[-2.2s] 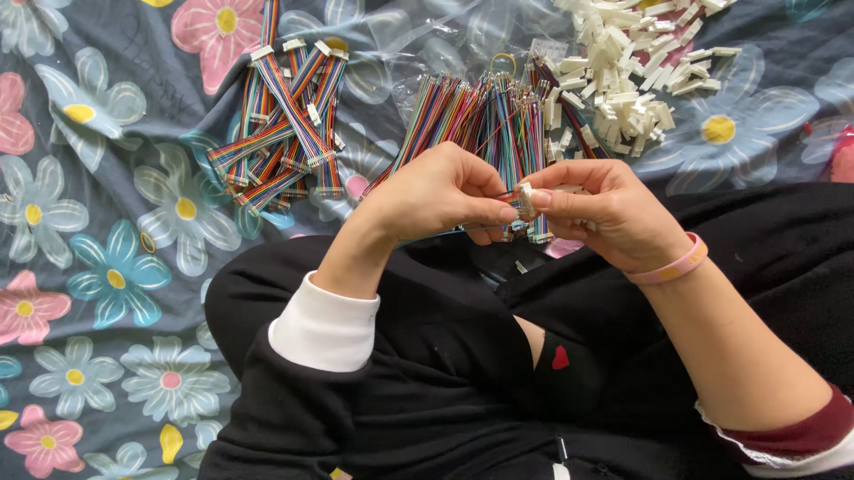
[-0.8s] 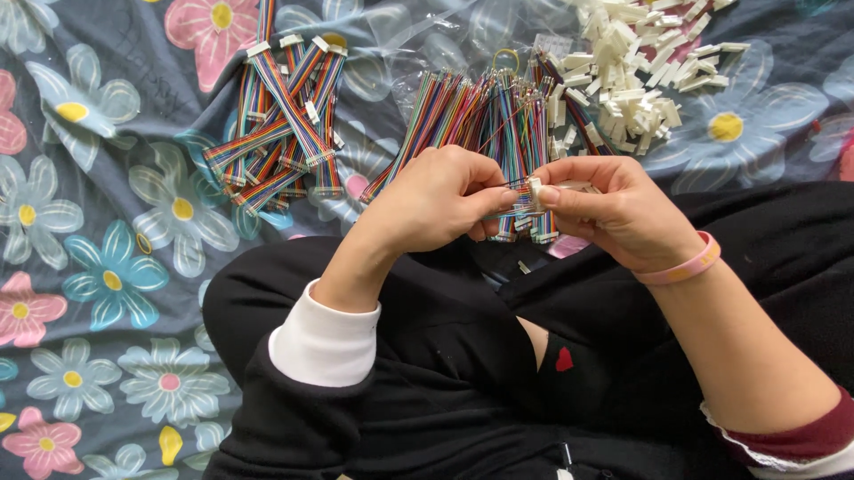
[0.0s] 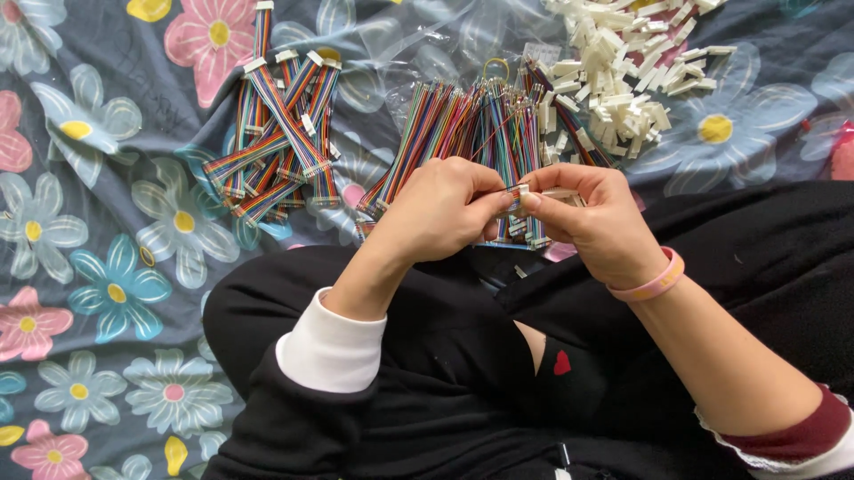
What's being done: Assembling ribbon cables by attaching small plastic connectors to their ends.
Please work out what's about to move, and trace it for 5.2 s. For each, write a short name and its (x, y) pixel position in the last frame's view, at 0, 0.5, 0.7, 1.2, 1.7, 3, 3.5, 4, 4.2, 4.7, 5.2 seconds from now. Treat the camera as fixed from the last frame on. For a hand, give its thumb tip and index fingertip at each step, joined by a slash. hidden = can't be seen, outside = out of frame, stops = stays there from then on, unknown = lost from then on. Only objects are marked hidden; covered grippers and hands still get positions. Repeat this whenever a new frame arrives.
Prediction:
rainbow ribbon cable with white connectors: (507, 207) (501, 205) (490, 209) (461, 256) (465, 251) (505, 195) (504, 198) (502, 198) (499, 197) (468, 203) (469, 193)
left hand: (505, 197)/(507, 216) (498, 197)/(505, 213) (491, 185)/(498, 202) (502, 192)/(499, 205) (505, 192)/(502, 209) (502, 211)/(490, 212) (503, 208)/(492, 211) (513, 201)/(499, 209) (510, 198)/(512, 187) (512, 198)/(508, 204) (526, 201)/(529, 183)
right hand: (521, 202)/(520, 194) (530, 193)/(525, 185) (533, 192)/(527, 186) (532, 192)/(521, 192) (536, 191)/(525, 190) (534, 188)/(528, 182) (534, 189)/(528, 181) (531, 189)/(526, 184) (534, 186)/(527, 180) (529, 184)/(525, 175) (548, 166)/(537, 162)

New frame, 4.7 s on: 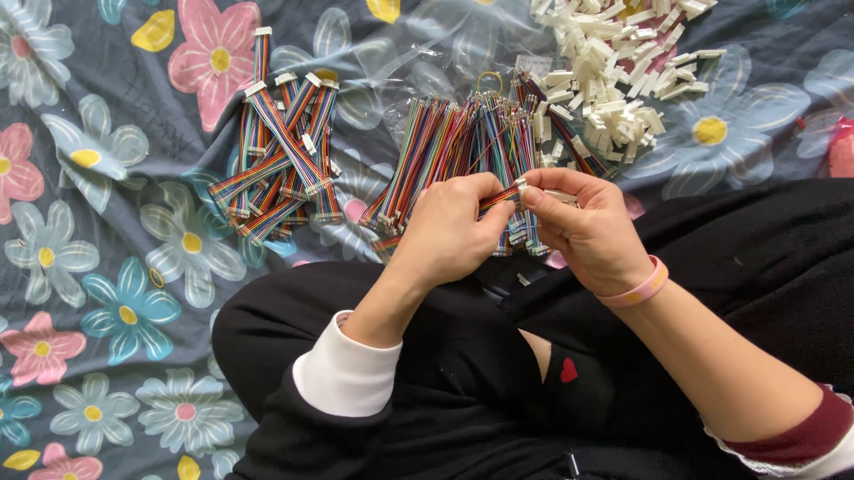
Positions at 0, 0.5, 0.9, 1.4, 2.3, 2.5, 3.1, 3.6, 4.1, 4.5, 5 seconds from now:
rainbow ribbon cable with white connectors: (467, 213) (467, 203) (458, 187) (465, 183) (465, 178) (464, 186) (491, 176) (502, 132) (544, 131) (623, 98) (599, 88)
left hand: (510, 207)/(506, 212) (523, 209)/(525, 192) (519, 195)/(516, 188) (520, 190)/(515, 190) (513, 187)/(509, 188) (522, 186)/(519, 187) (524, 170)/(529, 158) (706, 142)/(699, 136) (777, 124)/(774, 126) (529, 177)/(543, 161) (520, 175)/(535, 158)
right hand: (526, 193)/(522, 183) (543, 174)/(533, 170) (540, 170)/(533, 172) (542, 171)/(536, 167) (536, 161)/(529, 160) (538, 164)/(534, 159) (558, 149)/(542, 157) (536, 183)/(529, 177) (544, 199)/(539, 192) (543, 161)/(562, 174) (548, 168)/(538, 171)

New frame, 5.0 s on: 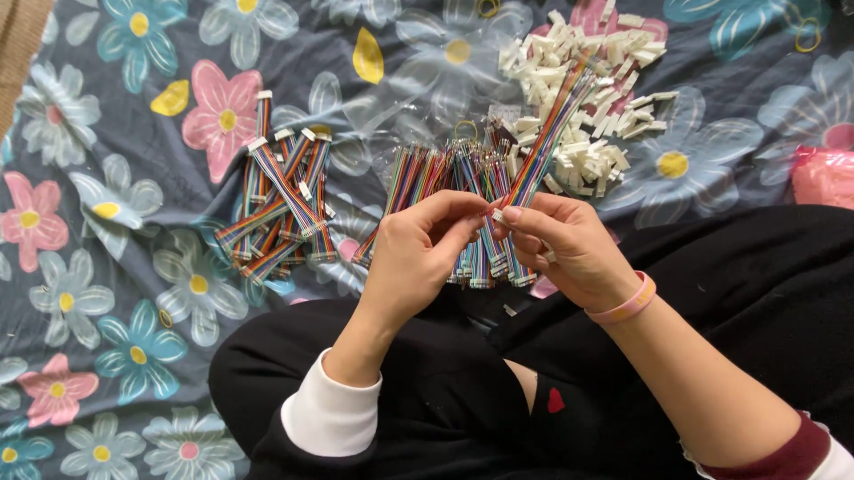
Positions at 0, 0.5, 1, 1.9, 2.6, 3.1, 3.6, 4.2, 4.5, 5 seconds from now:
rainbow ribbon cable with white connectors: (543, 141) (560, 127) (588, 133) (605, 141) (594, 127) (578, 119) (595, 122) (602, 119) (595, 117) (530, 132)
left hand: (477, 220)/(490, 205) (492, 224)/(479, 206) (489, 219)/(477, 208) (488, 222)/(472, 217) (489, 221)/(473, 218) (488, 220)/(472, 218) (486, 223)/(469, 223) (487, 218)/(469, 215) (485, 214)/(469, 198) (479, 201)/(481, 208)
right hand: (507, 212)/(500, 213) (505, 210)/(496, 200) (504, 218)/(501, 195) (505, 218)/(506, 203) (502, 208)/(498, 195) (507, 208)/(501, 195) (505, 215)/(499, 203) (506, 206)/(503, 199) (507, 209)/(501, 201) (481, 238)/(475, 232)

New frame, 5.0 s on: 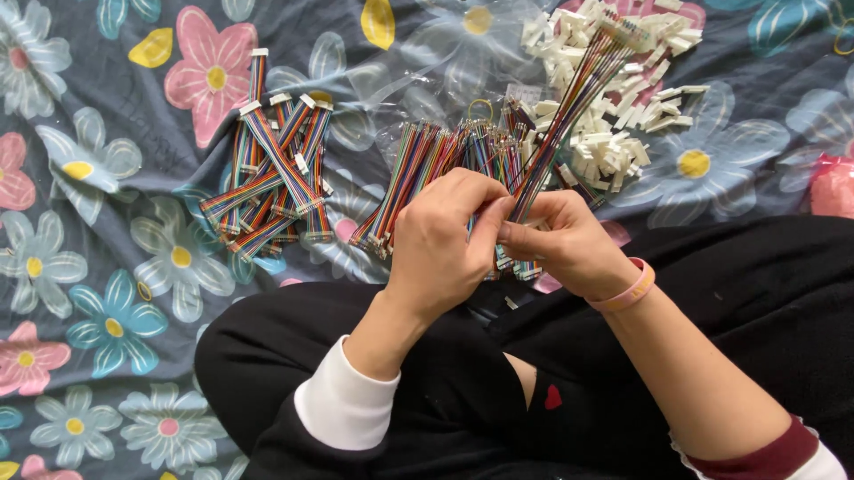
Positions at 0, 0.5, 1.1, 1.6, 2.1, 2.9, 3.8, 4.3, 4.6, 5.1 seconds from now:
rainbow ribbon cable with white connectors: (566, 123) (541, 132) (551, 124) (552, 124) (551, 123) (546, 127) (535, 140) (515, 133) (511, 119) (510, 118)
right hand: (498, 232)/(492, 225) (487, 245)/(482, 234) (500, 243)/(481, 218) (504, 243)/(486, 221) (504, 242)/(487, 221) (505, 243)/(488, 222) (498, 244)/(488, 230) (490, 227)/(483, 216) (493, 225)/(487, 213) (497, 224)/(494, 208)

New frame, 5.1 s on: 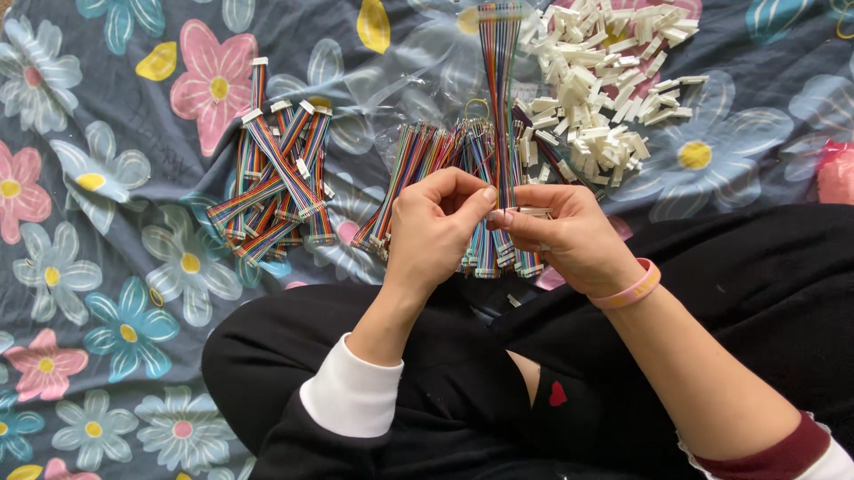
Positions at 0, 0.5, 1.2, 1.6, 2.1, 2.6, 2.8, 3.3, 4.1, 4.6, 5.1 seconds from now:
rainbow ribbon cable with white connectors: (503, 113) (490, 111) (491, 123) (488, 125) (453, 166) (460, 171) (457, 172) (473, 148) (496, 121) stops
left hand: (491, 192)/(496, 195) (506, 187)/(493, 197) (491, 195)/(488, 194) (490, 182)/(489, 205) (398, 113)/(403, 112) (408, 123)/(416, 124) (410, 132)/(417, 131) (488, 203)/(491, 191) (480, 183)/(486, 166) (482, 184)/(489, 170) (486, 192)/(488, 176)
right hand: (494, 220)/(491, 204) (501, 212)/(497, 199) (499, 214)/(495, 207) (498, 221)/(488, 211) (490, 249)/(479, 240) (501, 252)/(490, 246) (496, 256)/(487, 250) (503, 240)/(494, 232) (506, 228)/(494, 220) stops

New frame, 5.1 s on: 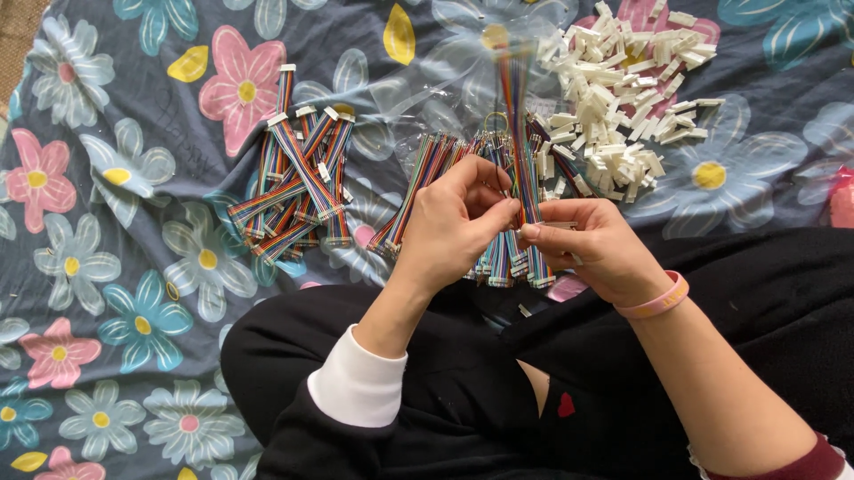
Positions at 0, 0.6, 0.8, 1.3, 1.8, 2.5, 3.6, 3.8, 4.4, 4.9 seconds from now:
rainbow ribbon cable with white connectors: (520, 136) (501, 140) (501, 140) (394, 127) (268, 152) stops
rainbow ribbon cable with one white connector: hidden hidden hidden hidden hidden (419, 208) (503, 138) (502, 141) (497, 259) (495, 257)
handful of white plastic connectors: hidden hidden hidden hidden (627, 104) (678, 109) (564, 251) (560, 248) (596, 226) (596, 228)
left hand: (507, 202)/(509, 186) (507, 202)/(498, 188) (509, 206)/(501, 192) (407, 130)/(411, 137) (366, 100)/(375, 96) (429, 203)/(428, 205) (528, 210)/(536, 212) (528, 190)/(535, 179) (546, 227)/(556, 221) (539, 218)/(548, 214)
right hand: (522, 236)/(513, 227) (521, 223)/(511, 213) (518, 225)/(511, 215) (526, 204)/(512, 197) (599, 100)/(612, 88) (680, 66)/(680, 72) (519, 224)/(509, 229) (514, 233)/(509, 236) (558, 178)/(537, 200) (551, 195)/(538, 197)

